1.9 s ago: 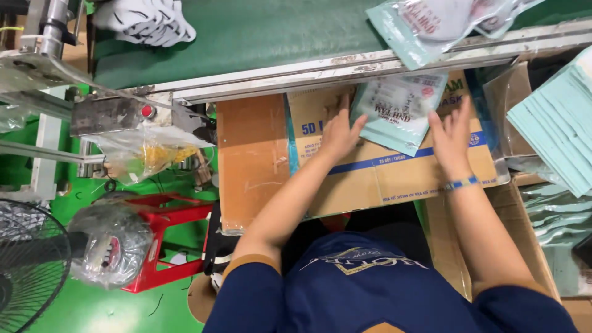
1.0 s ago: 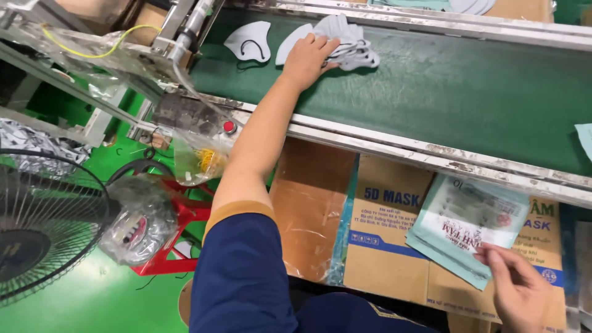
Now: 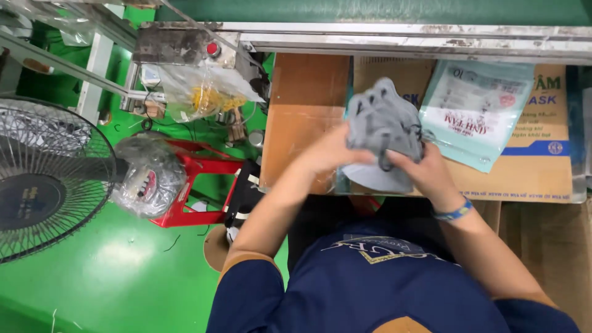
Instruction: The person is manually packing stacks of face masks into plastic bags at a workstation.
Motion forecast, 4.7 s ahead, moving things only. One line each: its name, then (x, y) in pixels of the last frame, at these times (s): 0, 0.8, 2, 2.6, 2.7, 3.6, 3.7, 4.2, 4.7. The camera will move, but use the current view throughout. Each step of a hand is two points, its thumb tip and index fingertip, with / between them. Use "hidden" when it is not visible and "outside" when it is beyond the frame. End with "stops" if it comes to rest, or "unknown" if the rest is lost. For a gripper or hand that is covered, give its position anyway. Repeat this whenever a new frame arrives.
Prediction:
stack of grey face masks: (384, 131) (357, 155) (360, 142) (433, 191) (443, 174) (423, 170) (423, 203) (409, 191) (419, 208)
mint-green printed plastic bag: (476, 111) (476, 111) (471, 107) (478, 110) (464, 120) (412, 172) (415, 197) (410, 186) (421, 204)
left hand: (366, 149)/(357, 100) (347, 161)/(344, 137) (350, 145)/(361, 125) (428, 186)/(440, 172) (422, 177)/(434, 164) (414, 177)/(429, 167) (417, 199)/(424, 182) (397, 177)/(398, 166) (400, 196)/(394, 190)
right hand: (394, 156)/(397, 136) (372, 173)/(374, 142) (453, 148)/(455, 132) (458, 123)/(450, 112) (462, 123)/(450, 114) (400, 186)/(400, 148) (415, 180)/(413, 149) (424, 175)/(420, 167) (450, 196)/(441, 184)

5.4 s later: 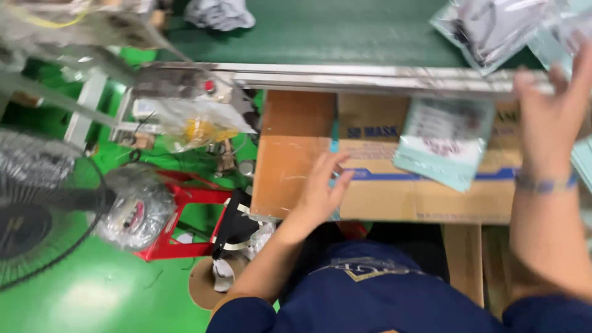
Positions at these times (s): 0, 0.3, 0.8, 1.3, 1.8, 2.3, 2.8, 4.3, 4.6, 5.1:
stack of grey face masks: (220, 13) (220, 13) outside outside (378, 159) (365, 180) (370, 178) (419, 213) (407, 187) (416, 151)
mint-green printed plastic bag: (444, 141) (444, 141) (444, 141) (444, 141) (444, 141) (444, 141) (444, 141) (452, 136) (436, 159) (442, 144)
left hand: (347, 171)/(344, 152) (331, 169)/(329, 157) (299, 37)/outside (322, 3)/(315, 2) (354, 155)/(337, 109) (359, 188)/(352, 137) (366, 192)/(362, 159) (414, 217)/(423, 198) (388, 189)/(408, 175) (390, 167)/(396, 161)
right hand: (516, 91)/(571, 55) (465, 165)/(493, 150) (467, 167)/(487, 153) (443, 139)/(466, 113) (390, 178)/(389, 160) (373, 200)/(373, 160) (379, 195)/(382, 165) (436, 151)/(428, 142) (449, 154)/(436, 149) (391, 180)/(393, 152)

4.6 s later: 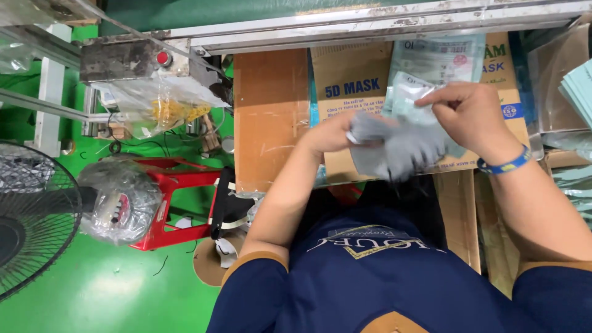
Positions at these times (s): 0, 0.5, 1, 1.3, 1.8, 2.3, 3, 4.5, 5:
stack of grey face masks: (396, 146) (406, 104) (401, 178) (398, 181) (378, 175) outside outside hidden hidden
stack of grey face masks: hidden hidden hidden hidden outside outside outside (383, 96) (348, 151)
mint-green printed plastic bag: (426, 111) (431, 94) (400, 174) (398, 175) (374, 170) outside outside hidden hidden
left hand: (377, 150)/(396, 133) (377, 127)/(383, 119) (388, 177)/(385, 164) (383, 170)/(380, 156) (343, 159)/(343, 136) (326, 141)/(321, 123) (365, 124)/(365, 113) (366, 119)/(346, 61) (340, 170)/(336, 130)
right hand: (438, 104)/(424, 101) (378, 142)/(378, 111) (399, 168)/(390, 155) (402, 166)/(397, 157) (409, 177)/(401, 146) (457, 94)/(471, 78) (459, 134)/(458, 134) (382, 127)/(378, 108) (358, 166)/(357, 132)

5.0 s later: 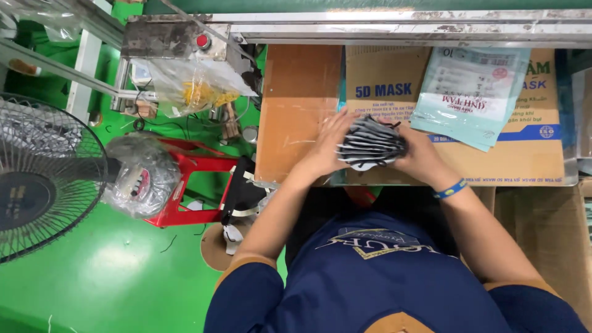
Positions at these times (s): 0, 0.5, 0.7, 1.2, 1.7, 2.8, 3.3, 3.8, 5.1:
stack of grey face masks: (372, 143) (377, 162) (409, 143) (363, 120) (438, 182) (435, 132) (424, 184) (426, 184) outside
mint-green printed plastic bag: (470, 95) (470, 95) (470, 95) (476, 86) (467, 91) (427, 132) (422, 179) (426, 180) outside
left hand: (360, 163)/(360, 121) (372, 158)/(370, 127) (379, 156)/(377, 125) (354, 132)/(356, 102) (423, 185)/(433, 164) (398, 153)/(408, 144) (405, 165)/(402, 132) (410, 172)/(411, 166) (384, 131)/(384, 122)
right hand: (380, 160)/(383, 125) (387, 163)/(386, 134) (397, 158)/(391, 141) (467, 131)/(465, 118) (458, 120)/(452, 102) (398, 175)/(398, 148) (430, 163)/(424, 155) (432, 174)/(423, 165) outside

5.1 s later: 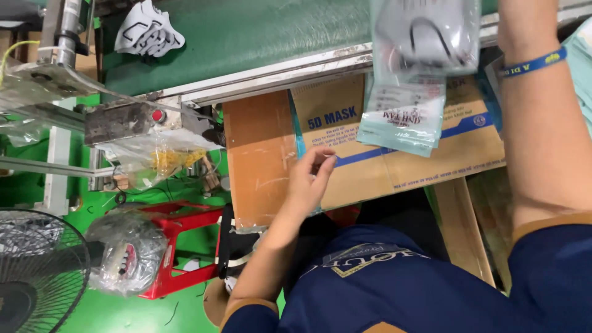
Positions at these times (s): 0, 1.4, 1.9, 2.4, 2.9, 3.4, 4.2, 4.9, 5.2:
stack of grey face masks: (148, 32) outside (276, 53) (308, 175) (309, 186) (322, 179) (367, 193) (358, 183) (343, 155)
mint-green printed plastic bag: (403, 113) (403, 113) (403, 113) (403, 113) (403, 113) (403, 113) (409, 117) (404, 152) (417, 141)
left hand: (333, 164)/(333, 156) (234, 26)/(222, 4) (310, 74)/(298, 66) (327, 185)/(314, 142) (327, 192)/(312, 153) (332, 190)/(323, 158) (361, 198)/(368, 161) (353, 187)/(359, 171) (355, 164)/(354, 152)
right hand: outside/(492, 5) (433, 121)/(447, 101) (321, 146)/(327, 89) (353, 172)/(353, 165) (336, 181)/(332, 163) (341, 190)/(335, 168) (406, 164)/(405, 151) (400, 155)/(385, 147) (362, 171)/(360, 135)

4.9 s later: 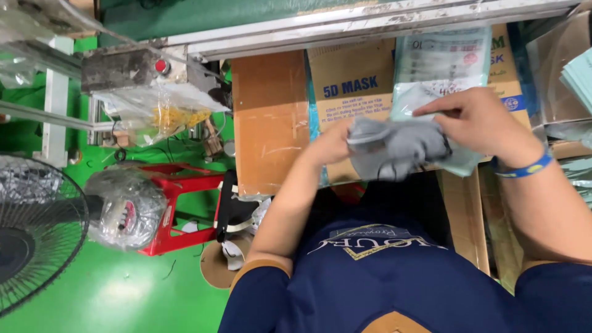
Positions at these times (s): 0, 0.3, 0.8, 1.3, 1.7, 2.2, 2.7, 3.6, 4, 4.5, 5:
stack of grey face masks: (398, 146) (396, 109) (412, 110) (410, 172) (401, 183) (414, 211) (405, 182) hidden hidden hidden hidden
stack of grey face masks: hidden hidden hidden hidden hidden outside outside outside outside outside (337, 109)
mint-green printed plastic bag: (439, 120) (461, 107) (430, 102) (406, 166) (404, 178) (413, 206) (402, 176) outside hidden hidden hidden
left hand: (376, 155)/(385, 138) (382, 130)/(382, 117) (386, 144)/(394, 138) (398, 179)/(401, 170) (382, 164)/(380, 148) (388, 207)/(377, 201) (353, 179)/(346, 177) (286, 71)/(258, 27) outside (336, 30)/(327, 11) (350, 154)/(344, 109)
right hand: (434, 123)/(418, 114) (390, 138)/(395, 98) (387, 155)/(387, 120) (408, 172)/(398, 145) (412, 163)/(401, 156) (440, 196)/(421, 188) (431, 183)/(421, 151) (472, 117)/(466, 119) (443, 110)/(438, 111) (327, 105)/(345, 30) (365, 144)/(369, 116)

